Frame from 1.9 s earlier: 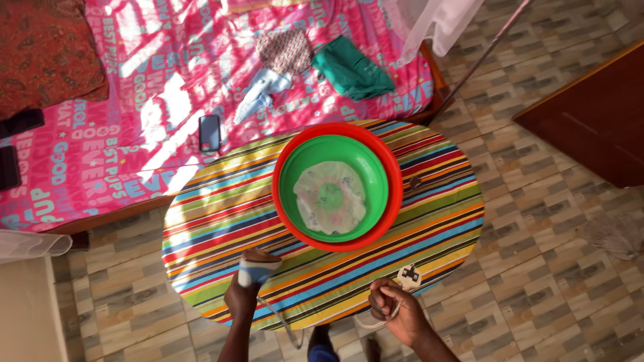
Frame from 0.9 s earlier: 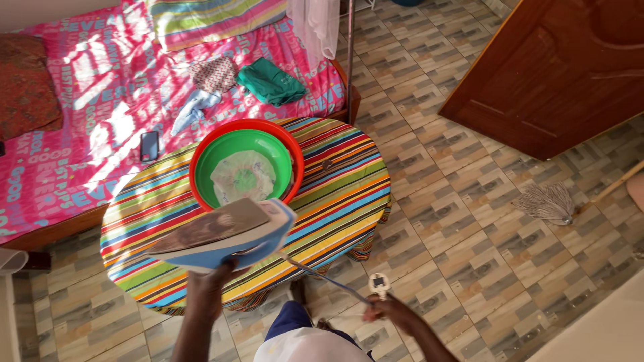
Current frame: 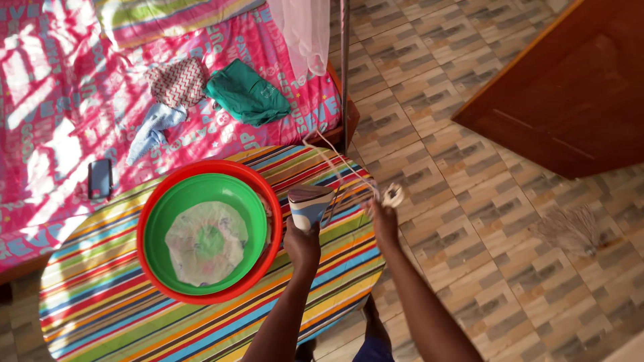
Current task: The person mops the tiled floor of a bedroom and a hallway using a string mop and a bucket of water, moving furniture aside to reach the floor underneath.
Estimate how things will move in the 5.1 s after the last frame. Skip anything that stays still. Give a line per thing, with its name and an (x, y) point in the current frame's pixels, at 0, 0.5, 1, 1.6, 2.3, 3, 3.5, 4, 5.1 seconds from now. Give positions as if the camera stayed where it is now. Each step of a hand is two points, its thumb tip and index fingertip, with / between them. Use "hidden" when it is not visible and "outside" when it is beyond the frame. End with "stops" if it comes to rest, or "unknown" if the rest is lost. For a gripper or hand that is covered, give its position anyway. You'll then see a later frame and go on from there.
blue and white clothes iron with cord: (309, 204) (302, 197) (301, 208) (311, 187) (309, 180) hidden hidden hidden hidden
left hand: (316, 223)/(300, 220) (310, 211)/(299, 212) (314, 220)/(303, 224) (322, 201)/(310, 200) outside outside outside outside outside
right hand: (373, 201)/(364, 209) (369, 236)/(375, 240) (379, 214)/(384, 221) (376, 184)/(384, 184) (312, 331)/(317, 337) (238, 322)/(225, 339) outside outside outside

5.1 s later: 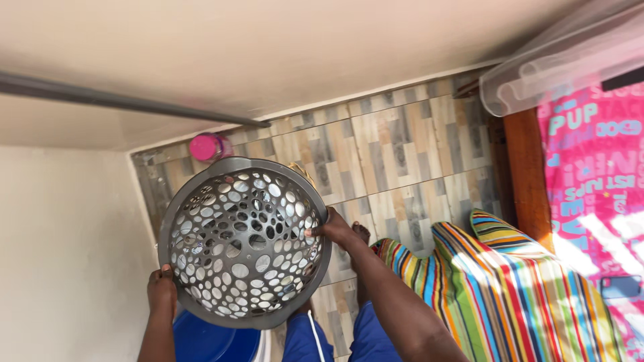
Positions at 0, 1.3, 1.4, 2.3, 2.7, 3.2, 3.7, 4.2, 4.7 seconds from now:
grey perforated laundry basket: (245, 241) (482, 168) (487, 164) (476, 112) stops
white baby tub holding a blue basin: (216, 342) (216, 342) (216, 342) (216, 342) (228, 311) (235, 311) (290, 325) (452, 304) (552, 306)
left hand: (166, 261)/(172, 267) (410, 168)/(405, 173) (398, 184)/(393, 180) outside outside outside outside outside/(347, 359) outside/(452, 351)
right hand: (305, 234)/(316, 211) (559, 197)/(545, 199) (540, 214)/(528, 214) (288, 315)/(292, 302) (268, 304)/(286, 293) (280, 314)/(281, 310) (365, 361)/(362, 351) outside outside

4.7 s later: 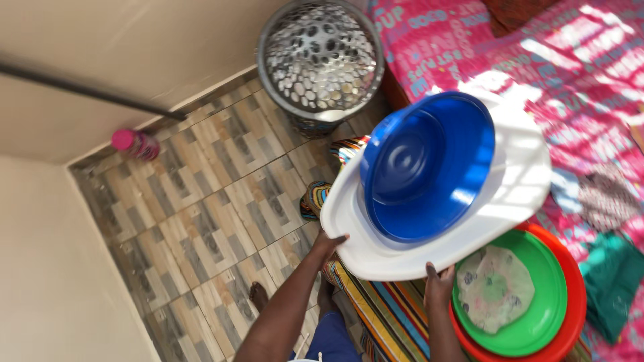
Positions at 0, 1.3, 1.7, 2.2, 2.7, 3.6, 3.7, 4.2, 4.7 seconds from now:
white baby tub holding a blue basin: (435, 181) (403, 139) (403, 139) hidden hidden hidden hidden hidden hidden
left hand: (347, 237)/(339, 227) (327, 310)/(329, 310) outside outside outside outside outside outside outside
right hand: (427, 264)/(450, 257) outside outside outside outside outside outside outside unknown

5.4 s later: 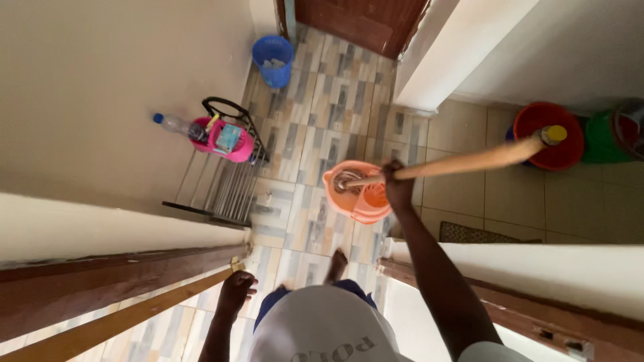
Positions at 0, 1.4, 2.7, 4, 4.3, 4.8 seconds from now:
string mop with wooden handle: (408, 173) (359, 143) (393, 147) (423, 131) (477, 128) (512, 123)
left hand: (251, 278)/(254, 279) (383, 125)/(392, 102) (401, 117)/(405, 111) (351, 136)/(348, 123) (293, 189)/(290, 187) (311, 183)/(310, 181)
right hand: (384, 167)/(388, 173) (361, 153)/(380, 130) (394, 137)/(400, 125) (408, 105)/(405, 122) (514, 53)/(507, 83) (613, 8)/(590, 54)

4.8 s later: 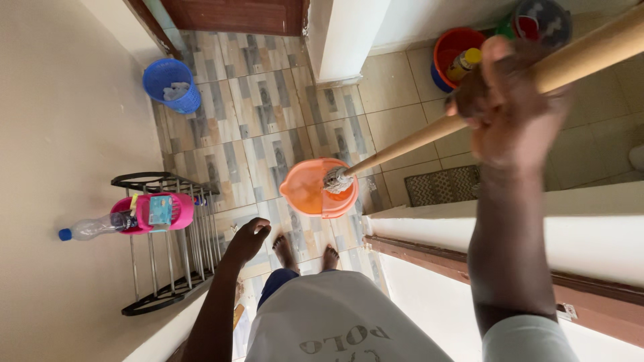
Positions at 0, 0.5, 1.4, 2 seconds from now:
string mop with wooden handle: (438, 131) (425, 147) (432, 195) (432, 188)
left hand: (268, 229)/(267, 225) (417, 186)/(396, 152) (430, 197)/(428, 196) (423, 200)/(430, 194)
right hand: (502, 43)/(493, 91) (415, 121)/(413, 145) (458, 194)/(448, 185) (525, 180)/(510, 184)

